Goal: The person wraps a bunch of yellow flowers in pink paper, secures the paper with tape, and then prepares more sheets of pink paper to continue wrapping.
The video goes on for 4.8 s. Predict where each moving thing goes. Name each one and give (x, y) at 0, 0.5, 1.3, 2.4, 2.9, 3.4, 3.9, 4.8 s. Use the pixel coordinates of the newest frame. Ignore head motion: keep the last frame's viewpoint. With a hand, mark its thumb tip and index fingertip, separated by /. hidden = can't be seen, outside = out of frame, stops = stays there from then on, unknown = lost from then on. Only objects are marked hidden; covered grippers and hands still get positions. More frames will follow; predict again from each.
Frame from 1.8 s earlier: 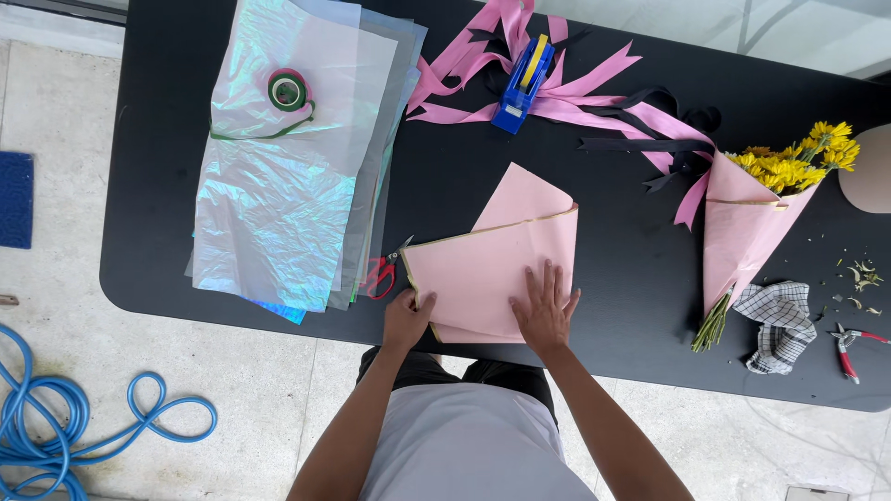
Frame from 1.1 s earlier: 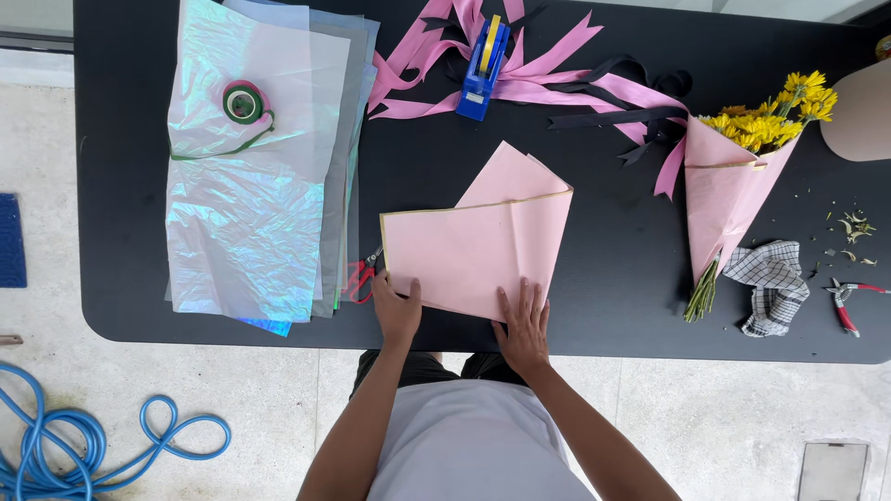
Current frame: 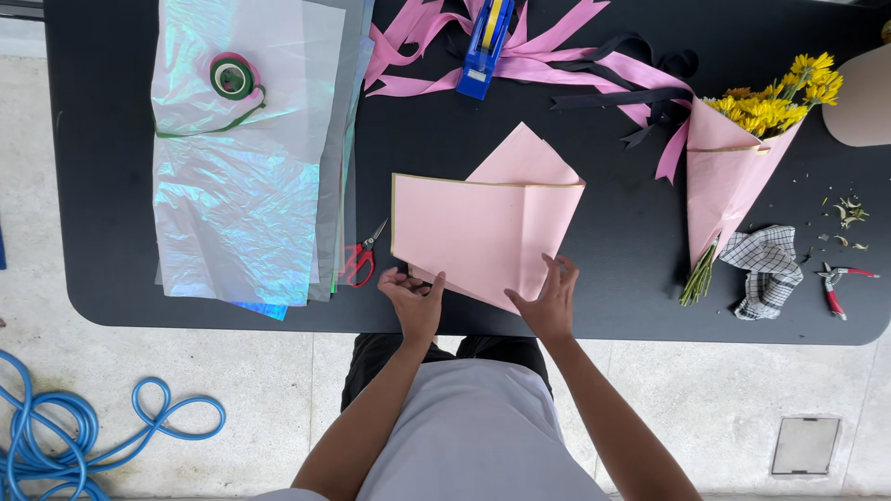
folded pink paper with gold edge: (490, 225) (491, 219) (485, 210) (503, 235) (507, 238) (510, 258) (509, 269) (508, 254)
left hand: (441, 272)/(399, 270) (463, 273)/(453, 280) (458, 267)/(454, 283) (452, 257)/(441, 263) (447, 254)/(439, 264) (443, 251)/(440, 264) (450, 276)/(441, 275) (444, 242)/(436, 240)
right hand: (508, 293)/(541, 257) (511, 311)/(523, 283) (532, 292)/(525, 262) (533, 274)/(567, 242) (592, 226)/(598, 206) (587, 280)/(587, 275) (592, 286)/(590, 276) (580, 282)/(583, 269)

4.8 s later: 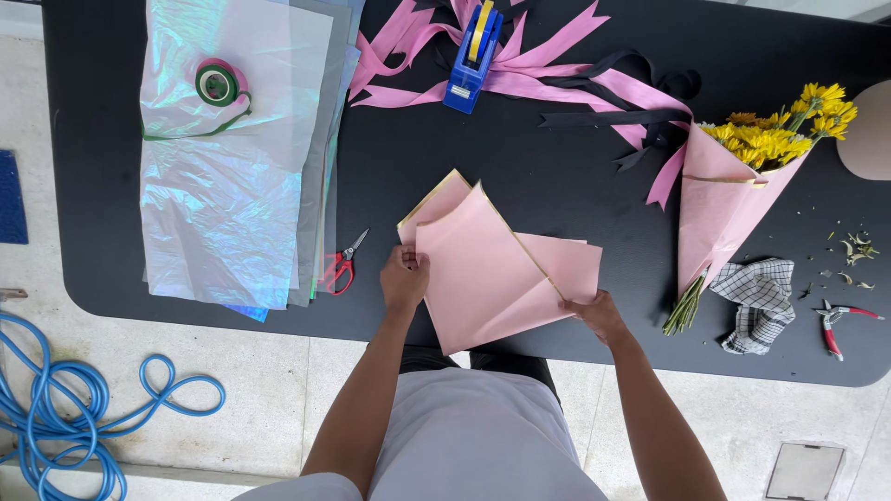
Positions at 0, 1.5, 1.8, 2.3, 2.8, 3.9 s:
left hand: (424, 257)/(417, 254) (459, 308)/(434, 259) (454, 308)/(444, 270) (471, 348)/(455, 276) (463, 350)/(455, 275) (444, 361)/(469, 314)
right hand: (561, 305)/(568, 291) (549, 286)/(571, 285) (549, 283)/(571, 282) (555, 286)/(576, 282) (463, 319)/(480, 285) (485, 331)/(530, 299)

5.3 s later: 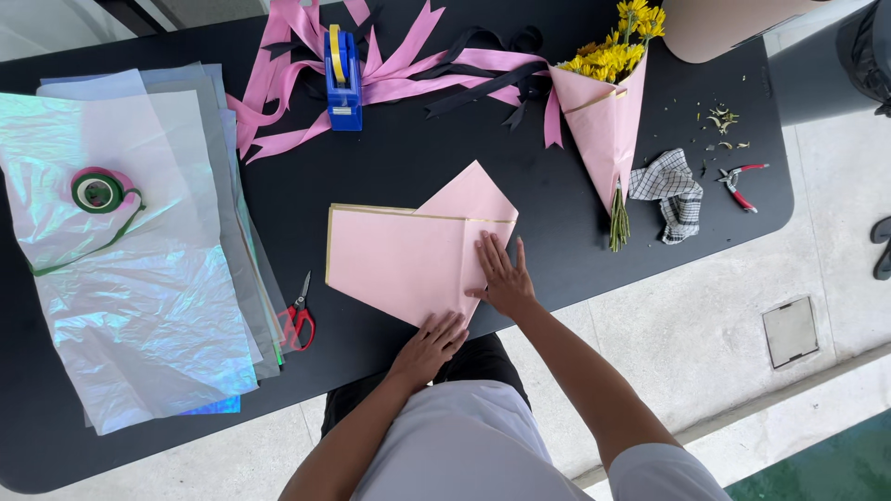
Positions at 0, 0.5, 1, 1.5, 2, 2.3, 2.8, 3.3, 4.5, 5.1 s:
folded pink paper with gold edge: (425, 253) (425, 241) (429, 235) (453, 220) (465, 220) (460, 221) (455, 227) (449, 222) (454, 223) (485, 217)
yellow flower bouquet in pink wrap: (606, 118) (606, 118) (606, 118) (603, 119) (608, 116) (617, 107) (477, 127) (453, 137) stops
left hand: (456, 353)/(472, 334) (459, 353)/(479, 326) (469, 316)/(473, 282) (493, 290)/(498, 258) (447, 278)/(394, 289) (413, 270)/(371, 279) (406, 261)/(399, 268) (400, 254)/(398, 257) (406, 245)/(403, 248) (429, 234)/(403, 226)
right hand: (465, 298)/(476, 243) (468, 293)/(484, 251) (558, 259)/(569, 235) (604, 184)/(652, 153) (589, 186)/(601, 176) (592, 193)/(607, 169) (471, 207)/(484, 185) (448, 204)/(465, 179) (432, 204)/(457, 159) (433, 269)/(443, 255)

